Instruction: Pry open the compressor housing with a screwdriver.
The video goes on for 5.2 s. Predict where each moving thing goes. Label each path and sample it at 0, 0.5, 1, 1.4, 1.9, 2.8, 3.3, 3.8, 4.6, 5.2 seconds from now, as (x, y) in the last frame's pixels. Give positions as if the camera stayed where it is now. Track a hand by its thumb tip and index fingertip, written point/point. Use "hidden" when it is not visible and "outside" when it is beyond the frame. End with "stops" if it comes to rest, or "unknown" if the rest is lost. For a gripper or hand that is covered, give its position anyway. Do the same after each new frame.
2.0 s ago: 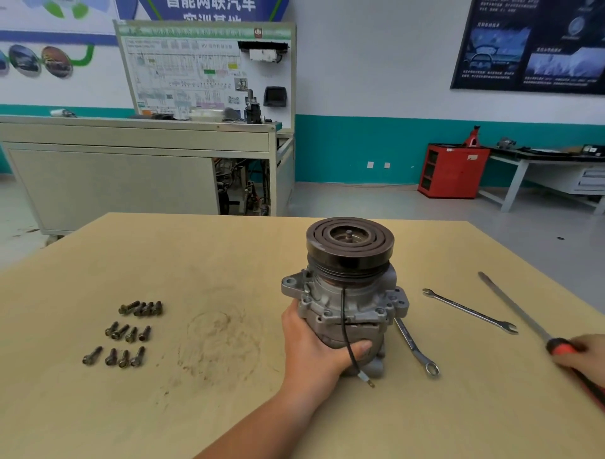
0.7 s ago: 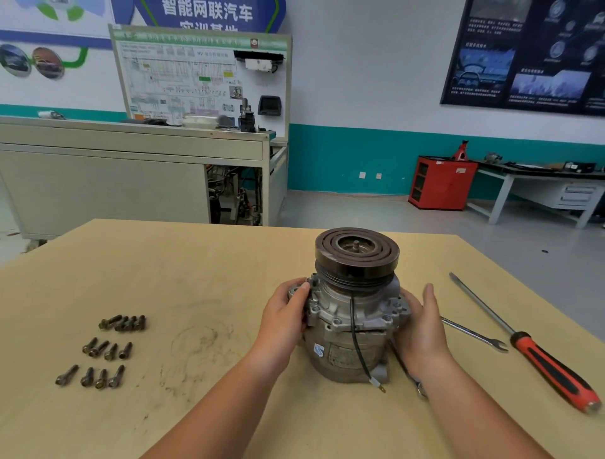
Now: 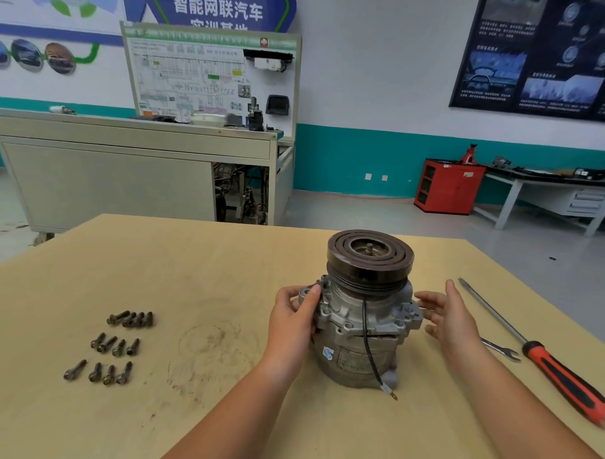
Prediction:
gray metal compressor housing body: (357, 359) (356, 356) (355, 353) (354, 352) (350, 352) (347, 349) (348, 351) hidden hidden hidden
left hand: (314, 284)/(314, 292) (318, 289)/(308, 309) (323, 301)/(327, 304) (320, 297)/(324, 302) (325, 291)/(320, 303) (306, 296)/(318, 296) (311, 300)/(301, 300) unknown
right hand: (443, 280)/(413, 299) (418, 287)/(400, 293) (396, 308)/(387, 284) (395, 297)/(390, 281) (396, 297)/(385, 281) (394, 290)/(375, 272) (501, 338)/(532, 342) unknown

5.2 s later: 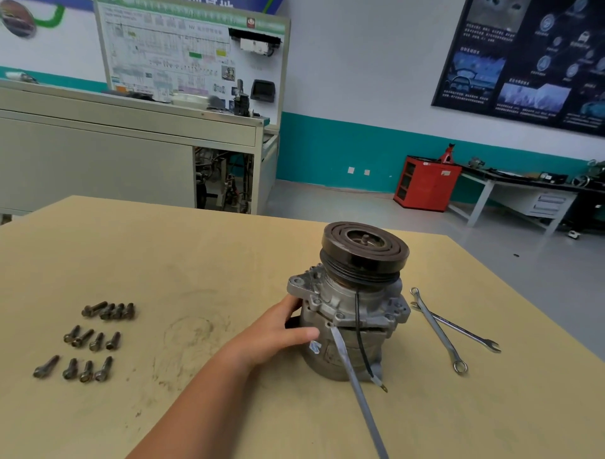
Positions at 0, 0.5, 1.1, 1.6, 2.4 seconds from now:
compressor front cover with pulley: hidden hidden (358, 277) (361, 271) (185, 378)

